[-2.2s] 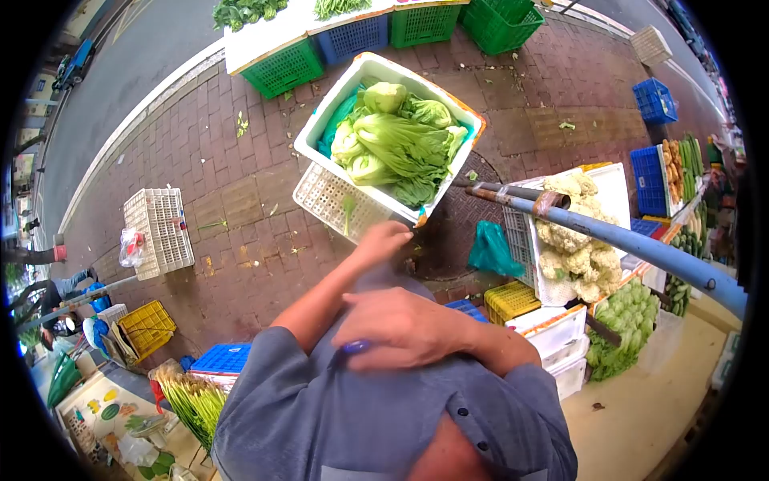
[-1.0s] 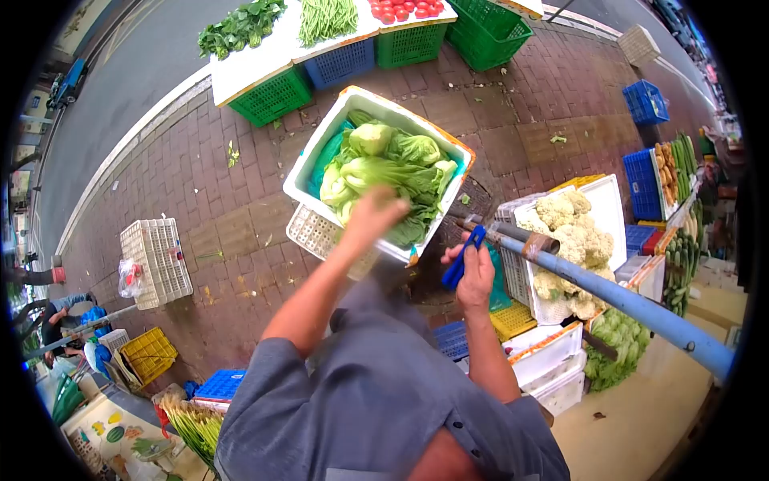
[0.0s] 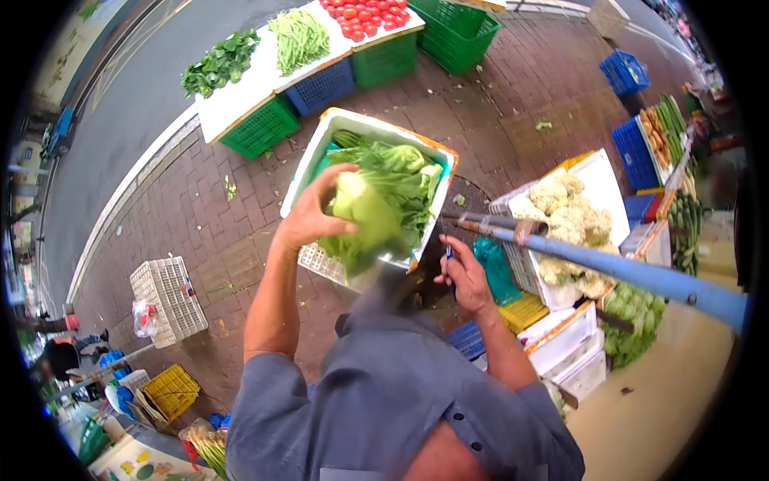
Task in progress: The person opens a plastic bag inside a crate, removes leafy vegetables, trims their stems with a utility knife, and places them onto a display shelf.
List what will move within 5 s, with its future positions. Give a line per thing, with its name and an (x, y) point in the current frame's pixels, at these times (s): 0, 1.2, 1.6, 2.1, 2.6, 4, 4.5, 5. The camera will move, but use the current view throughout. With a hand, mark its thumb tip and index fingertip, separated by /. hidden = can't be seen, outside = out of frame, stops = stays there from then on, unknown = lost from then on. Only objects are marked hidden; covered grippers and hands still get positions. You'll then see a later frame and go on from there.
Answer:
blue utility knife: (451, 265) (448, 291) (460, 323) (471, 354) (544, 393) (487, 466) (548, 432) (512, 354)
head of leafy greens: (361, 219) (399, 296) (406, 291) (476, 305) (535, 364) (526, 446) hidden hidden
left hand: (356, 231)/(355, 167) (406, 303)/(425, 262) (410, 298)/(426, 259) (468, 328)/(506, 300) (511, 375)/(544, 354) (456, 309)/(448, 296) (399, 248)/(396, 249) (344, 166)/(342, 201)
right hand: (448, 260)/(441, 245) (444, 299)/(443, 266) (453, 292)/(448, 266) (492, 305)/(469, 300) (536, 391)/(536, 374) (500, 461)/(509, 468) (573, 421)/(572, 420) (509, 344)/(511, 340)

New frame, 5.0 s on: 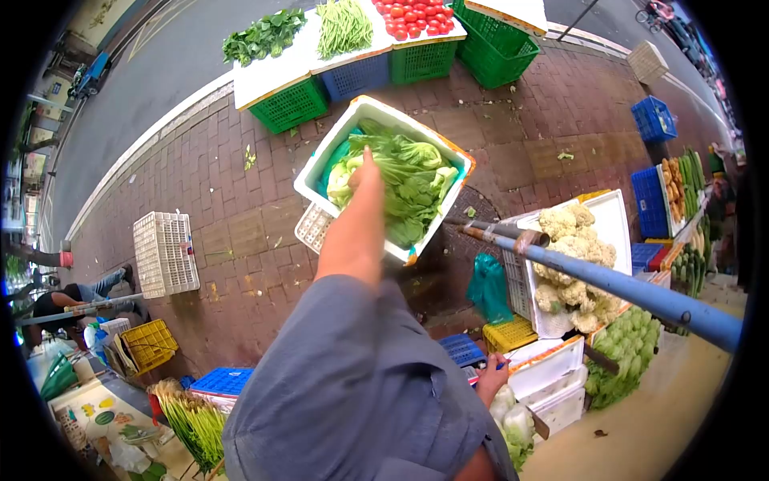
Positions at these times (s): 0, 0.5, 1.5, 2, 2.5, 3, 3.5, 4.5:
blue utility knife: (493, 367) (485, 348) (494, 327) (466, 419) outside hidden hidden (482, 406)
head of leafy greens: (387, 183) (388, 195) (457, 277) (510, 375) outside outside outside hidden
left hand: (364, 150)/(355, 184) (390, 177)/(358, 178) (445, 314)/(471, 288) (472, 401)/(512, 413) (501, 400)/(519, 392) (469, 334)/(476, 319) (468, 339)/(472, 318) (364, 202)/(349, 213)
right hand: (492, 356)/(494, 353) (483, 331)/(486, 328) (486, 321)/(489, 308) (511, 403)/(508, 383) outside outside outside (485, 378)/(489, 373)

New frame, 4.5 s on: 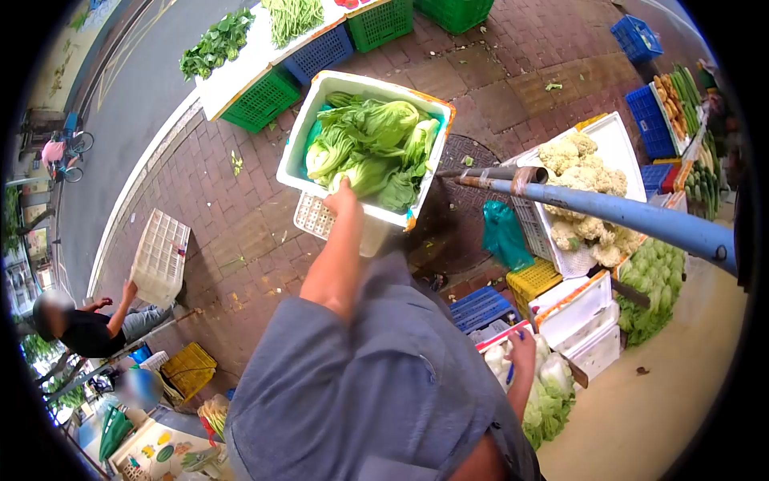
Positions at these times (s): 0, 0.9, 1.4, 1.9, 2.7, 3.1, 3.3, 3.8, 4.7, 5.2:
blue utility knife: (513, 364) (426, 269) (440, 264) (456, 258) (454, 267) (479, 285) (487, 291) (504, 366) (501, 448) (498, 470)
head of leafy greens: (359, 179) (414, 214) (426, 234) (430, 239) (428, 247) (428, 255) (441, 255) (544, 332) (518, 471) hidden
left hand: (347, 177)/(336, 190) (434, 246)/(430, 198) (429, 257)/(432, 203) (431, 262)/(438, 212) (424, 268)/(438, 222) (417, 277)/(436, 231) (431, 278)/(450, 230) (515, 357)/(568, 357) (464, 276)/(467, 264) (461, 268)/(450, 253)
right hand: (511, 334)/(515, 328) (452, 210)/(421, 202) (458, 229)/(456, 219) (444, 261)/(461, 230) (446, 268)/(454, 240) (471, 266)/(472, 251) (497, 267)/(475, 275) (551, 339)/(546, 323) (512, 460)/(495, 466) (535, 468)/(528, 465)

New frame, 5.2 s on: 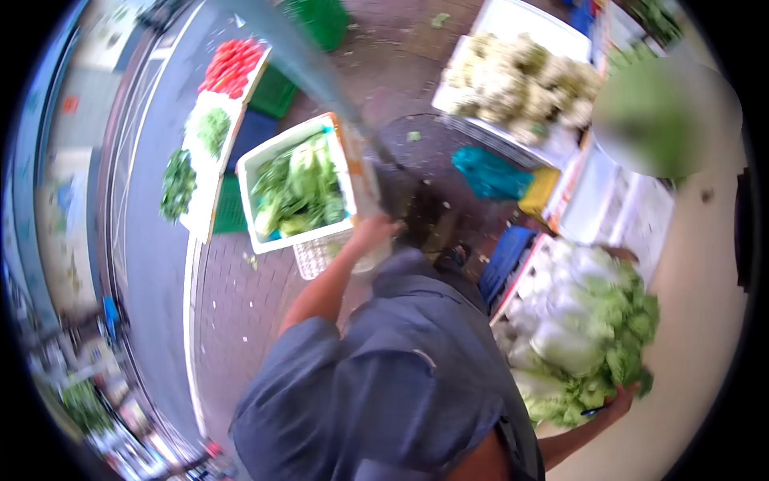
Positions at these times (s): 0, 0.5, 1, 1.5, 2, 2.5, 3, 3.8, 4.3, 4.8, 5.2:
blue utility knife: (595, 410) (501, 280) (475, 269) (397, 218) (363, 218) (381, 221) (427, 253) (498, 303) (588, 438) (592, 394) (591, 353)
head of leafy greens: hidden (258, 213) (251, 205) (237, 212) (338, 222) (352, 232) (360, 227) (516, 235) (627, 430) (606, 419) (603, 406)
left hand: (395, 229)/(386, 222) (264, 223)/(270, 234) (252, 217)/(248, 230) (233, 210)/(223, 199) (360, 228)/(346, 185) (369, 234)/(365, 195) (369, 240)/(365, 195) (472, 287)/(495, 258) (440, 238)/(438, 228) (424, 222)/(421, 215) (417, 224)/(413, 219)
right hand: (636, 389)/(630, 387) (492, 236)/(491, 234) (452, 236)/(460, 233) (391, 215)/(393, 208) (355, 225)/(359, 183) (375, 231)/(374, 200) (455, 222)/(456, 224) (517, 277)/(516, 249) (611, 433)/(611, 431) (600, 409)/(589, 423) (591, 423)/(600, 421)

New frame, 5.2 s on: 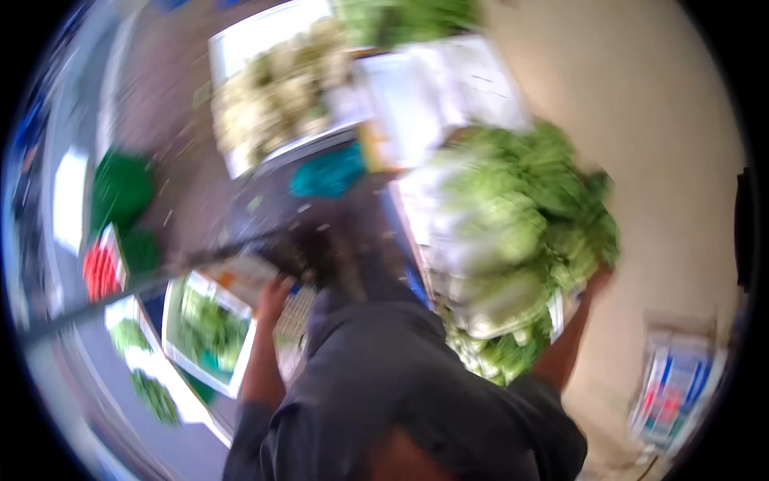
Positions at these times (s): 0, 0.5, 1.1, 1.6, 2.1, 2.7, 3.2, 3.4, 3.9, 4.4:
blue utility knife: (500, 246) (442, 214) (340, 262) (332, 285) (195, 337) (200, 353) (231, 322) (244, 310) (272, 320) (305, 290)
head of leafy greens: (198, 317) (198, 317) (195, 315) (205, 317) (186, 359) (219, 369) (231, 372) (230, 368) (218, 334) (221, 327)
left hand: (286, 284)/(283, 281) (230, 341)/(235, 337) (190, 312)/(176, 313) (196, 316)/(180, 321) (171, 369)/(153, 355) (202, 376)/(185, 341) (212, 382)/(201, 344) (205, 374)/(193, 338) (177, 347)/(175, 323) (182, 354)/(177, 340)
right hand: (594, 262)/(600, 252) (413, 176)/(417, 161) (328, 273)/(335, 255) (321, 293)/(330, 278) (200, 343)/(190, 330) (205, 360)/(181, 341) (224, 337)/(208, 322) (242, 320)/(237, 300) (241, 311)/(244, 306) (283, 266)/(285, 263)

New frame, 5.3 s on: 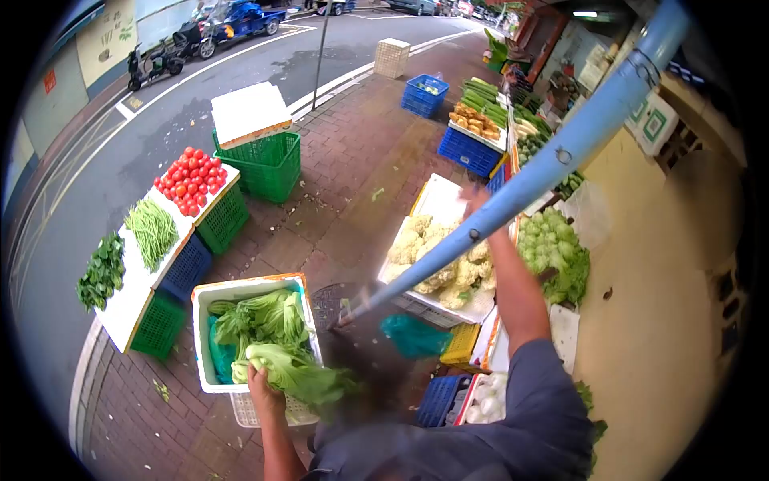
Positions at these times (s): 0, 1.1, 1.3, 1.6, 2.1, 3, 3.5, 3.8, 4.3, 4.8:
blue utility knife: hidden (448, 412) (477, 418) (549, 446) (550, 466) (565, 412) (468, 399) (462, 417) (449, 412) (349, 346)
head of leafy greens: (298, 375) (446, 355) (499, 362) (577, 407) (578, 438) hidden hidden hidden hidden hidden
head of leafy greens: (292, 315) (292, 315) (292, 315) (292, 315) (292, 315) (292, 315) (292, 321) (296, 320) (287, 326) (294, 347)
left hand: (262, 371)/(258, 351) (438, 384)/(464, 354) (473, 394)/(508, 370) (494, 393)/(516, 369) (413, 388)/(418, 364) (368, 374)/(358, 367) (294, 313)/(276, 310) (300, 306)/(281, 301) (277, 307)/(268, 301) (276, 330)/(288, 311)
right hand: (462, 199)/(465, 191) (460, 370)/(447, 379) (498, 382)/(487, 385) (572, 430)/(570, 425) (573, 445)/(578, 454) (574, 388)/(577, 383) (454, 398)/(460, 392) (449, 419)/(457, 416) (432, 405)/(439, 402) (353, 355)/(345, 340)

